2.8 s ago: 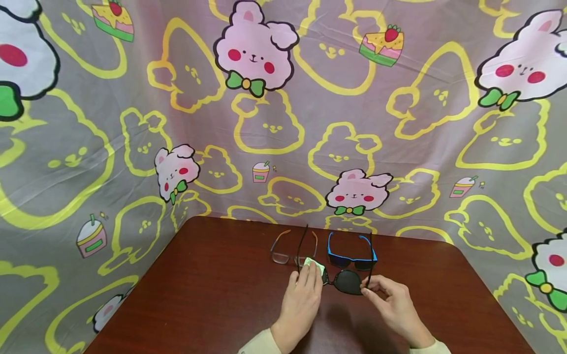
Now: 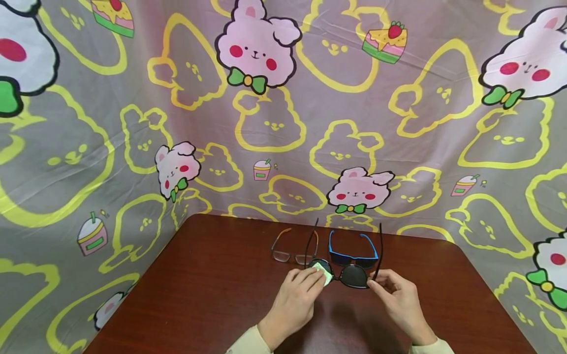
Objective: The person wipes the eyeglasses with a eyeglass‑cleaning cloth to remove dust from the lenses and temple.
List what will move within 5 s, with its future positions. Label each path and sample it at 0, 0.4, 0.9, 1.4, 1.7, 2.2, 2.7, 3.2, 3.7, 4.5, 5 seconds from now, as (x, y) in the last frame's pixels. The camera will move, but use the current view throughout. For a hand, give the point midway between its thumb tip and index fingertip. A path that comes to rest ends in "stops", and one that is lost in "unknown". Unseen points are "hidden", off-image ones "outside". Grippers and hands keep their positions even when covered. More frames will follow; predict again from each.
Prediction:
black sunglasses: (339, 275) (338, 271) (333, 276) (333, 279) (332, 280) (332, 282) stops
light green cleaning cloth: (323, 273) (331, 273) (335, 269) (336, 275) (339, 278) (341, 280) (343, 281) stops
left hand: (320, 283) (326, 282) (331, 280) (333, 291) (335, 295) (339, 297) (343, 296) stops

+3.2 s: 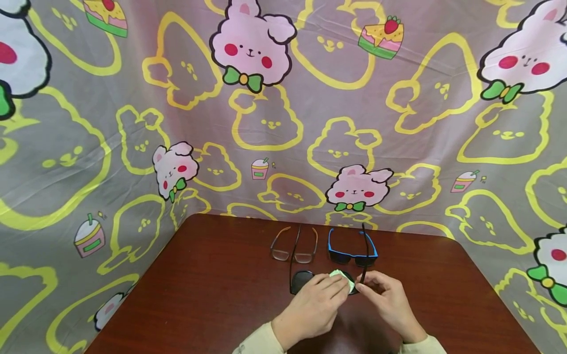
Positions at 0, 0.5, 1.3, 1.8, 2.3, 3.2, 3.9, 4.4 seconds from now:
black sunglasses: (326, 280) (326, 280) (328, 280) (327, 282) (327, 282) (332, 279) (339, 297) (342, 300)
light green cleaning cloth: (343, 279) (343, 277) (344, 277) (345, 280) (342, 277) (349, 292) (342, 279) (335, 259)
left hand: (345, 295) (344, 293) (344, 294) (346, 296) (343, 292) (342, 301) (335, 284) (328, 267)

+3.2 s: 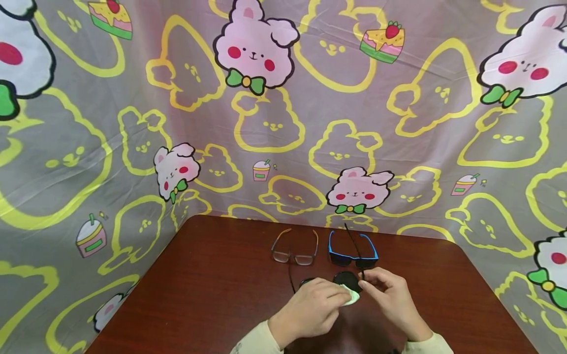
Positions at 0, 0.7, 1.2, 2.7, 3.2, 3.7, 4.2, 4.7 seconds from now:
black sunglasses: (333, 280) (340, 299) (344, 302) (347, 305) (347, 311) (349, 318) (351, 319) (352, 322)
light green cleaning cloth: (350, 294) (344, 280) (336, 261) (336, 276) (338, 281) (339, 285) stops
left hand: (343, 303) (337, 286) (330, 268) (341, 288) stops
right hand: (360, 281) (355, 281) (351, 282) (346, 290) (345, 293) stops

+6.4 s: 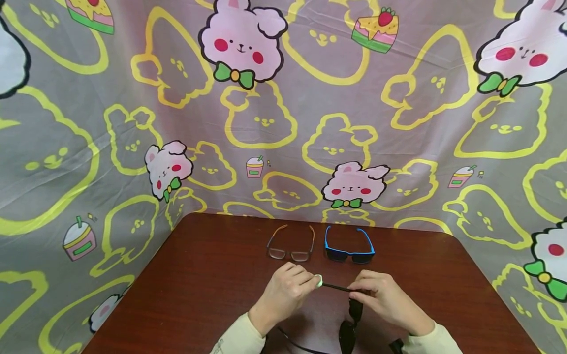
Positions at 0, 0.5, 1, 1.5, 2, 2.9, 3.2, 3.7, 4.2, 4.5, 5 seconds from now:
black sunglasses: (350, 322) (351, 322) (355, 323) (358, 324) (359, 325) (364, 324) (369, 320) (381, 306) (398, 295) (412, 285) (424, 279)
light green cleaning cloth: (318, 280) (315, 278) (312, 277) (310, 277) (308, 278) (305, 276) (296, 278) (282, 284) (276, 287) stops
left hand: (320, 281) (316, 279) (313, 278) (311, 278) (308, 280) (304, 278) (299, 276) (288, 273) (282, 273) (281, 277) (277, 277)
right hand: (349, 295) (351, 294) (356, 294) (358, 294) (360, 295) (365, 294) (374, 289) (396, 279) (421, 271) (440, 269) (454, 269)

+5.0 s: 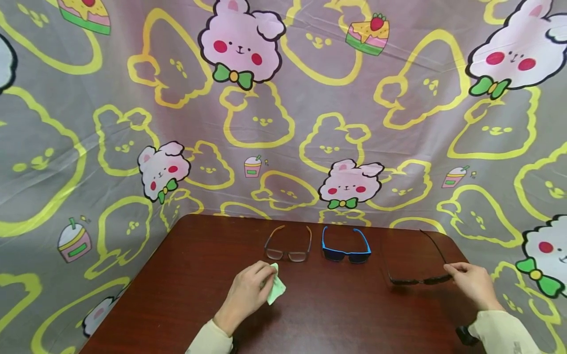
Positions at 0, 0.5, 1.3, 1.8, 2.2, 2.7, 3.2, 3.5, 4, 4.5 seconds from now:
black sunglasses: (419, 276) (417, 270) (418, 266) stops
light green cleaning cloth: (276, 285) (271, 286) (273, 277) (274, 271) (275, 267) (276, 270) (278, 275) stops
right hand: (448, 267) (445, 265) (447, 264) (451, 258) (426, 245) (381, 253) (371, 251) (369, 251) stops

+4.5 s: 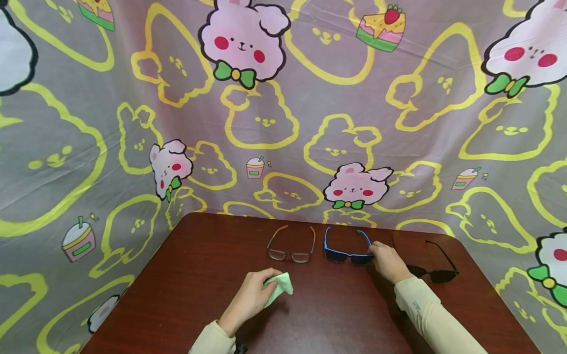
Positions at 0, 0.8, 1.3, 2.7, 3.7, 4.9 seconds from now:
light green cleaning cloth: (281, 284) (281, 285) (280, 283) (284, 265) (295, 270) (299, 254)
blue-framed sunglasses: (349, 253) (346, 258) (346, 257) (332, 280) (329, 275) (330, 274)
left hand: (280, 280) (281, 281) (280, 278) (284, 260) (294, 262) (293, 260)
right hand: (372, 258) (370, 262) (372, 264) (359, 288) (357, 283) (358, 283)

